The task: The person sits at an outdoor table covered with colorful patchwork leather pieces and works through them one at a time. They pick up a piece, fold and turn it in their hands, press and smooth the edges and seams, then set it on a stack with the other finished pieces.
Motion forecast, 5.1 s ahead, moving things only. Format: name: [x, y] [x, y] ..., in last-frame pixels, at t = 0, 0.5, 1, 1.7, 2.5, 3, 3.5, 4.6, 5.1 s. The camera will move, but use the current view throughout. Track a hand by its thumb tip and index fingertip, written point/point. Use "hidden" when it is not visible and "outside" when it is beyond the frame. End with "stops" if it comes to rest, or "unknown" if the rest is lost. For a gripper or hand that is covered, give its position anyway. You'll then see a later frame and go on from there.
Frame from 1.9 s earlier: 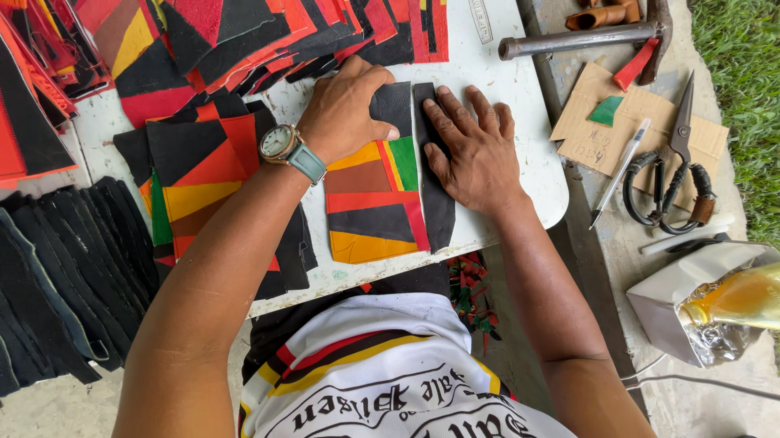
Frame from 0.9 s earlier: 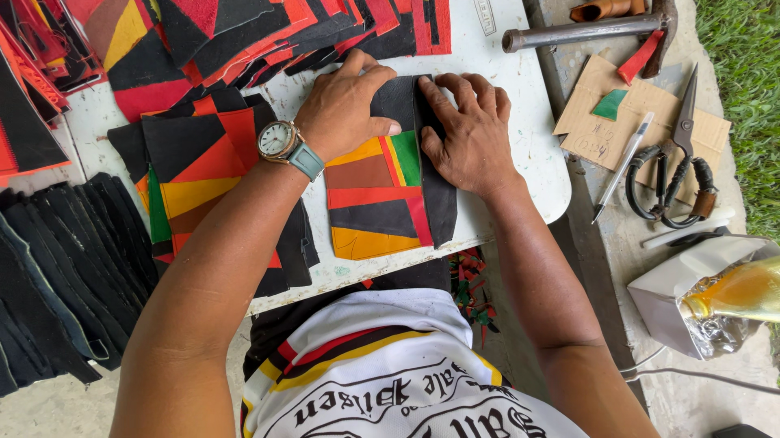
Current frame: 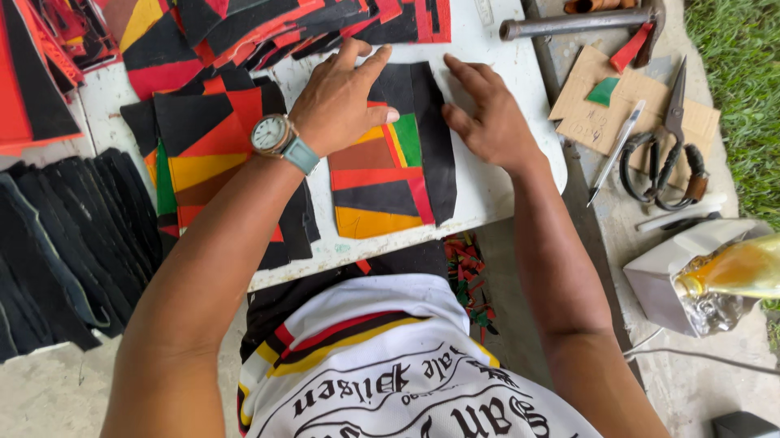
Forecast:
multicolored patchwork leather panel: [378, 156] [378, 156] [378, 156] [378, 156] [394, 201] [422, 194] [415, 237] [387, 202] [384, 202]
black leather strip: [436, 144] [436, 144] [436, 144] [434, 146] [474, 180] [487, 169] [477, 227] [455, 178] [452, 177]
left hand: [394, 125]/[390, 57] [409, 234]/[411, 173] [410, 194]/[411, 147] [408, 189]/[411, 147] [303, 174]/[362, 123] [445, 193]/[446, 159] [429, 217]/[434, 196] [410, 201]/[398, 162] [408, 198]/[400, 166]
right hand: [441, 117]/[442, 63] [436, 190]/[439, 144] [441, 184]/[435, 144] [435, 175]/[434, 129] [462, 145]/[483, 105] [476, 162]/[494, 121] [484, 203]/[463, 160] [448, 170]/[449, 149] [442, 172]/[448, 144]

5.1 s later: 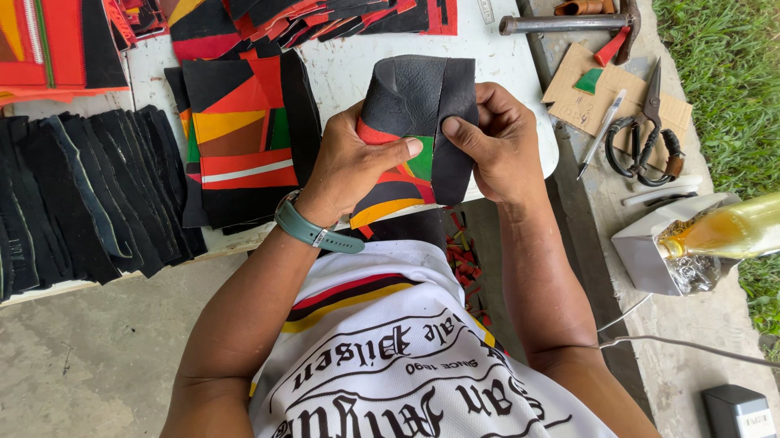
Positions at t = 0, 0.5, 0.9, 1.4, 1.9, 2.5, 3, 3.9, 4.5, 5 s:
multicolored patchwork leather panel: [397, 141] [395, 130] [401, 129] [405, 134] [404, 138] [379, 176] [388, 178] [396, 183] [392, 180] [399, 183]
black leather strip: [456, 130] [452, 118] [458, 117] [461, 118] [472, 116] [453, 159] [461, 165] [469, 171] [459, 168] [462, 168]
left hand: [417, 146]/[410, 121] [420, 136]/[408, 112] [425, 136]/[411, 111] [426, 139]/[411, 114] [375, 140]/[313, 55] [254, 83]/[232, 7] [418, 142]/[404, 132] [428, 149]/[406, 147] [429, 141]/[407, 134] [439, 124]/[415, 128]
right hand: [447, 123]/[454, 100] [447, 136]/[458, 95] [449, 139]/[460, 92] [447, 135]/[458, 101] [463, 116]/[479, 81] [442, 146]/[449, 98] [453, 144]/[449, 144] [464, 138]/[460, 137] [449, 136]/[465, 146] [456, 126]/[459, 124]

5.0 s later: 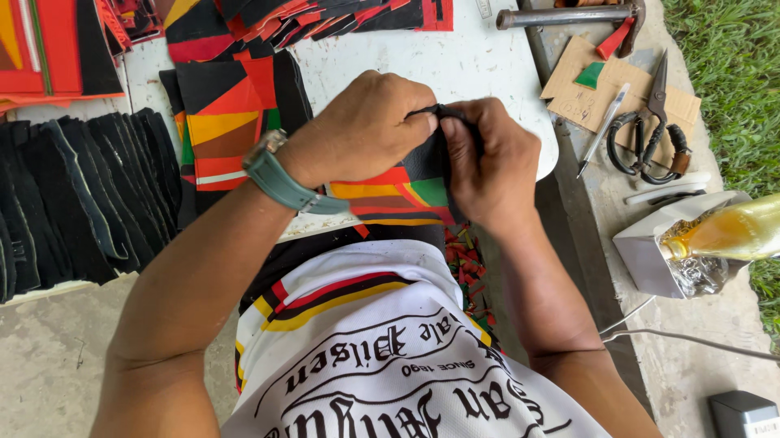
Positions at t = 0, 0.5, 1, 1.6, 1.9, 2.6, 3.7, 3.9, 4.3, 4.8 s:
multicolored patchwork leather panel: [392, 180] [390, 145] [400, 108] [387, 78] [389, 62] [385, 62] [390, 65] [390, 61] [380, 85] [386, 79]
black leather strip: [456, 164] [487, 132] [475, 104] [488, 78] [480, 61] [483, 61] [475, 70] [468, 63] [457, 80] [467, 65]
left hand: [431, 119]/[407, 123] [306, 139]/[383, 73] [426, 130]/[417, 116] [365, 143]/[391, 97] [417, 134]/[415, 106] [411, 134]/[408, 106] [414, 122]/[400, 95] [414, 126]/[403, 91] [402, 203]/[410, 157] [416, 219]/[420, 151]
right hand: [448, 121]/[452, 119] [483, 101]/[484, 101] [467, 120]/[464, 117] [449, 128]/[446, 107] [462, 113]/[448, 108] [471, 126]/[450, 111] [450, 109]/[439, 105] [436, 112]/[433, 110] [434, 133]/[427, 131] [447, 129]/[440, 116]

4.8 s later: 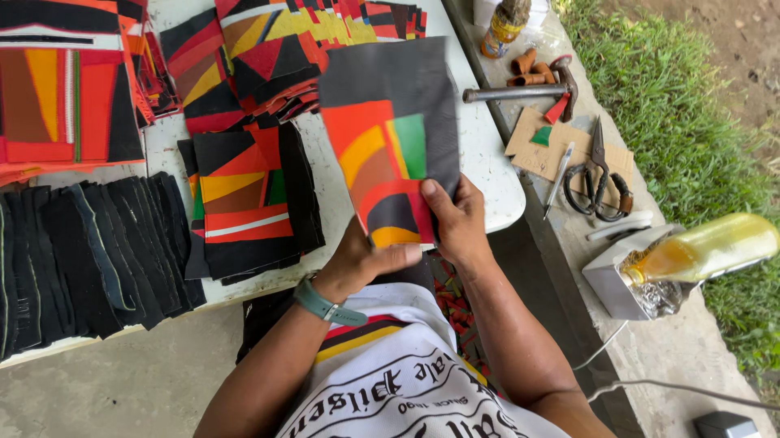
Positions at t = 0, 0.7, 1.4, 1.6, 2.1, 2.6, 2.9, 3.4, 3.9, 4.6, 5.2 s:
multicolored patchwork leather panel: [375, 144] [391, 128] [349, 125] [348, 124] [389, 127] [388, 122] [388, 126] [387, 129] [396, 132] [401, 138] [373, 149]
black leather strip: [441, 131] [439, 120] [408, 125] [405, 125] [431, 122] [456, 122] [463, 127] [450, 129] [432, 143] [435, 155] [433, 141]
left hand: [408, 260]/[407, 201] [412, 220]/[407, 196] [381, 215]/[383, 189] [380, 215]/[381, 188] [402, 205]/[393, 177] [403, 184]/[394, 172] [401, 190]/[396, 179] [402, 184]/[394, 169] [403, 205]/[381, 160] [402, 207]/[387, 168] [398, 198]/[386, 167]
right hand: [429, 182]/[422, 172] [417, 174]/[417, 167] [418, 204]/[409, 187] [413, 211]/[406, 195] [433, 194]/[426, 182] [428, 186]/[422, 169] [432, 190]/[419, 176] [424, 185]/[416, 170] [418, 175]/[413, 166] [415, 206]/[418, 186] [422, 192]/[423, 182]

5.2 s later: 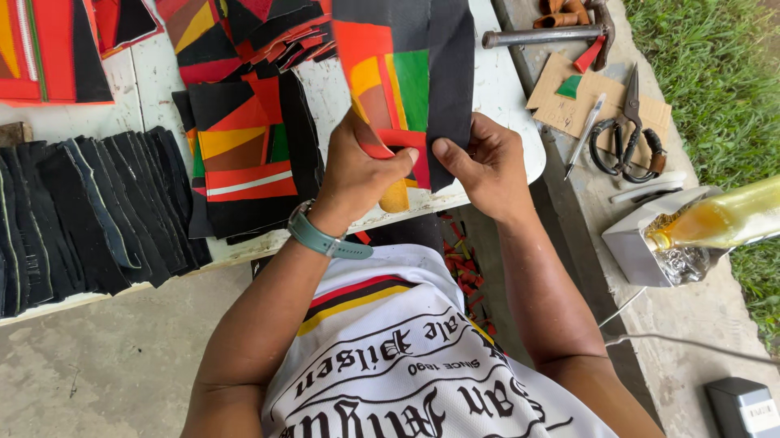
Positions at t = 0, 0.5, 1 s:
multicolored patchwork leather panel: [384, 95] [393, 116] [369, 140]
black leather strip: [451, 88] [465, 102] [423, 144]
left hand: [411, 150]/[398, 116] [410, 181]/[404, 138] [375, 140]/[340, 84]
right hand: [438, 145]/[438, 134] [442, 122]/[436, 112] [550, 84]/[568, 58]

